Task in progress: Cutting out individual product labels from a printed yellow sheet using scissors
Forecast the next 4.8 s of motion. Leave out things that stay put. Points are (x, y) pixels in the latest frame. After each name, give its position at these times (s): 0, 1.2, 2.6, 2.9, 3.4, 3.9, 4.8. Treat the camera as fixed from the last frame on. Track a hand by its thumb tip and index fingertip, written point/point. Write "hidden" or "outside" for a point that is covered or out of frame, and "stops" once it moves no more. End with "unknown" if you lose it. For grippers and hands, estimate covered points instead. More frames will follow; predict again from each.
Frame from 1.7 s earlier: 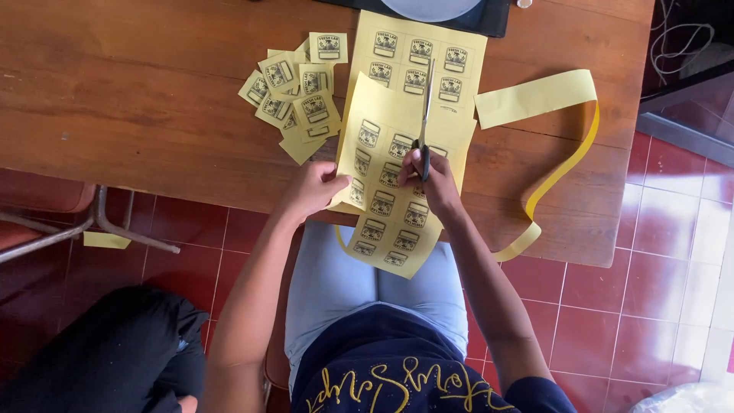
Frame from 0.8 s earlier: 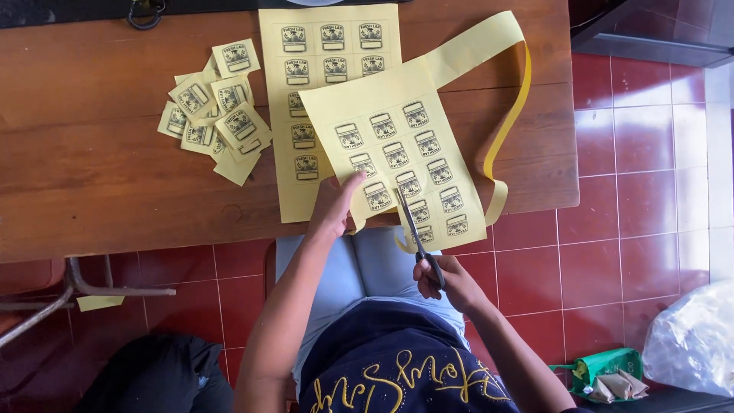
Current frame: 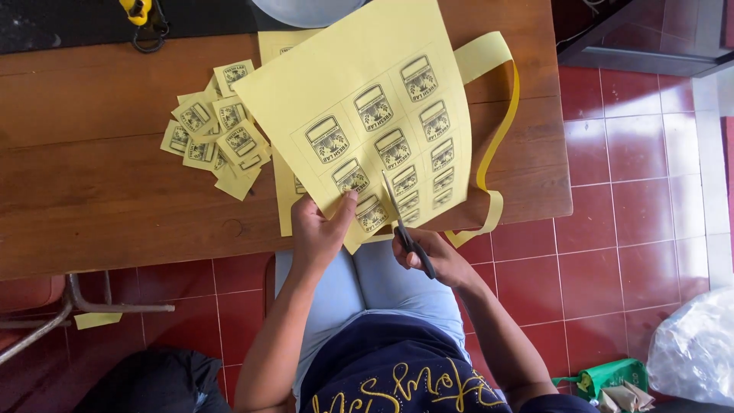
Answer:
black-handled scissors: (404, 229) (391, 232) (388, 231) (389, 228) stops
yellow label sheet with wide blank margin: (369, 124) (355, 114) (345, 120) stops
left hand: (351, 195)/(348, 208) (345, 208)/(338, 201) (342, 209)/(330, 204) (342, 208)/(331, 204) (340, 207)/(329, 207) (340, 206)/(327, 210) (343, 206)/(331, 213)
right hand: (407, 255)/(392, 258) (397, 263)/(371, 253) (397, 267)/(368, 255) (399, 263)/(369, 255) (400, 262)/(369, 256) (397, 263)/(371, 255) (392, 258)/(371, 254)

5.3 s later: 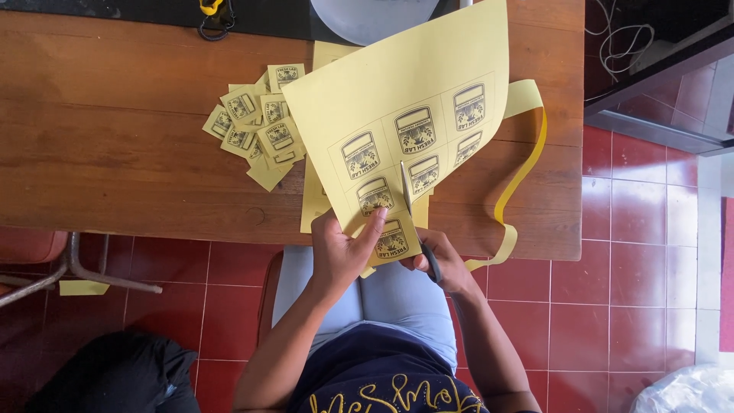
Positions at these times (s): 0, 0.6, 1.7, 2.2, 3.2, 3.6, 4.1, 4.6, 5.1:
black-handled scissors: (415, 227) (416, 228) (413, 225) (415, 224) (418, 221) (418, 217) (419, 216) (421, 202) (425, 222)
yellow label sheet with wide blank margin: (405, 128) (405, 130) (405, 135) (411, 137) (413, 140) (413, 139) (413, 142) (405, 155) (411, 163)
left hand: (385, 200)/(373, 207) (392, 203)/(372, 215) (386, 204)/(354, 198) (386, 206)/(350, 190) (387, 210)/(342, 176) (387, 214)/(340, 173) (387, 215)/(337, 165) (376, 200)/(314, 148) (398, 211)/(394, 178)

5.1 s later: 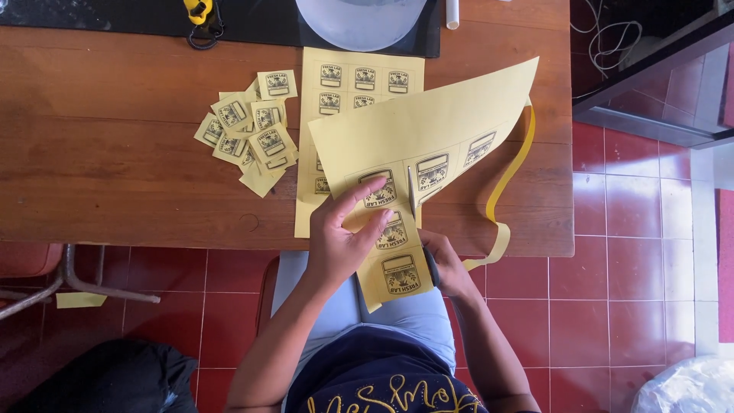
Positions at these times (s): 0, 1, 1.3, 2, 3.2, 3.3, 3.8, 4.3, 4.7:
black-handled scissors: (417, 224) (419, 222) (418, 222) (419, 220) (420, 214) (421, 215) (418, 213) (420, 210) (431, 192)
left hand: (390, 213)/(385, 182) (390, 217)/(384, 180) (390, 218)/(386, 180) (390, 220)/(386, 182) (391, 223)/(389, 184) (393, 226)/(391, 189) (393, 227)/(390, 190) (392, 227)/(393, 193) (389, 227)/(389, 202)
right hand: (406, 266)/(399, 262) (415, 270)/(407, 264) (412, 263)/(406, 263) (412, 260)/(408, 264) (413, 253)/(403, 258) (417, 255)/(403, 258) (414, 250)/(404, 254) (418, 245)/(404, 251) (421, 225)/(405, 231)

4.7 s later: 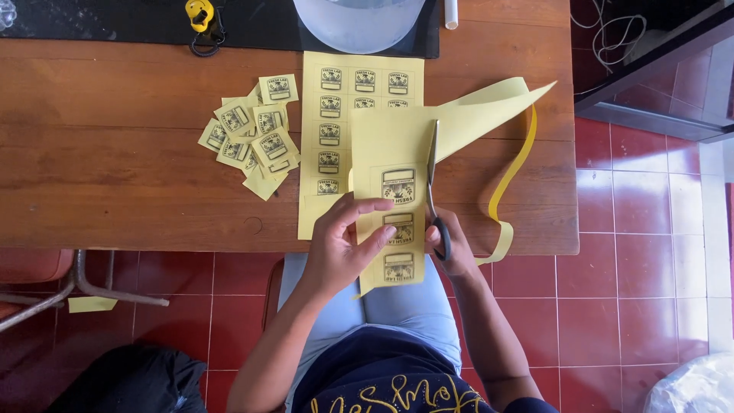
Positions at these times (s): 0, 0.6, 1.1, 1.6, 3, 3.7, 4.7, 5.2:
black-handled scissors: (431, 193) (447, 187) (440, 221) (428, 254) (417, 256) (417, 253) stops
yellow label sheet with wide blank margin: (407, 163) (429, 142) (434, 141) (422, 148) (432, 167) (427, 164) (421, 163) (421, 160)
left hand: (390, 229)/(389, 204) (389, 220)/(393, 185) (381, 225)/(388, 177) (370, 225)/(391, 186) (379, 235)/(402, 193) (378, 232)/(401, 190) stops
right hand: (422, 226)/(406, 232) (450, 223)/(417, 228) (454, 259)/(419, 260) (441, 292)/(420, 294) (435, 297)/(419, 296) (435, 295)/(421, 295) (431, 289)/(420, 292) (430, 285)/(419, 291)

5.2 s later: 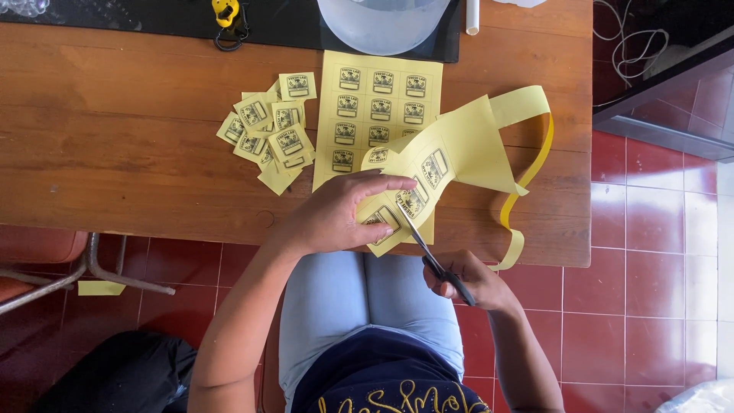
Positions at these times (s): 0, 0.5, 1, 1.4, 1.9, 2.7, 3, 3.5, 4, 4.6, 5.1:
black-handled scissors: (424, 250) (422, 249) (420, 247) (418, 247) (420, 236) (413, 248) (413, 249) (415, 250) (416, 247) (416, 243) (415, 241)
yellow label sheet with wide blank margin: (437, 162) (435, 164) (434, 166) (435, 168) (433, 174) (433, 186) stops
left hand: (385, 233)/(414, 187) (384, 234)/(412, 186) (383, 236)/(411, 189) (385, 236)/(412, 190) (383, 186)/(378, 134) (393, 219)/(394, 200) (399, 227)/(390, 196) (402, 234)/(391, 201) (404, 236)/(394, 202) stops
right hand: (439, 287)/(426, 293) (438, 291)/(425, 294) (433, 288)/(423, 292) (433, 288)/(420, 294) (422, 264)/(410, 277) (407, 275)/(399, 281) (418, 281)/(396, 281) (419, 287)/(398, 281) (419, 286)/(400, 283) (419, 282)/(398, 278) (420, 281)/(399, 277)

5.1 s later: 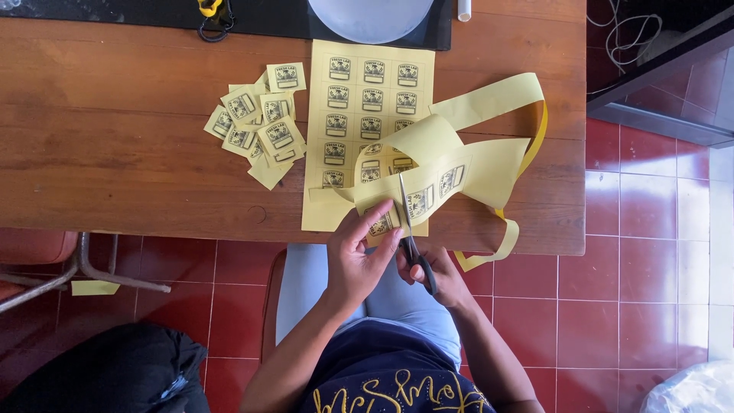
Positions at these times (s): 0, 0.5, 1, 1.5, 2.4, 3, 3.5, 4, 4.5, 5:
black-handled scissors: (411, 233) (412, 232) (411, 231) (414, 229) (415, 227) (415, 228) (417, 229) (419, 232) (424, 226) (424, 226)
left hand: (398, 233)/(388, 199) (401, 235)/(394, 203) (400, 236)/(393, 204) (406, 236)/(399, 202) (405, 240)/(399, 208) (407, 241)/(403, 210) (400, 231)/(396, 206) (399, 232)/(390, 199) (415, 241)/(404, 208) (413, 240)/(401, 207)
right hand: (415, 273)/(395, 269) (417, 272)/(394, 269) (418, 269)/(396, 271) (414, 269)/(400, 269) (413, 264)/(400, 266) (414, 264)/(404, 269) (428, 269)/(399, 271) (436, 271)/(402, 271) (418, 270)/(392, 252) (420, 270)/(392, 246)

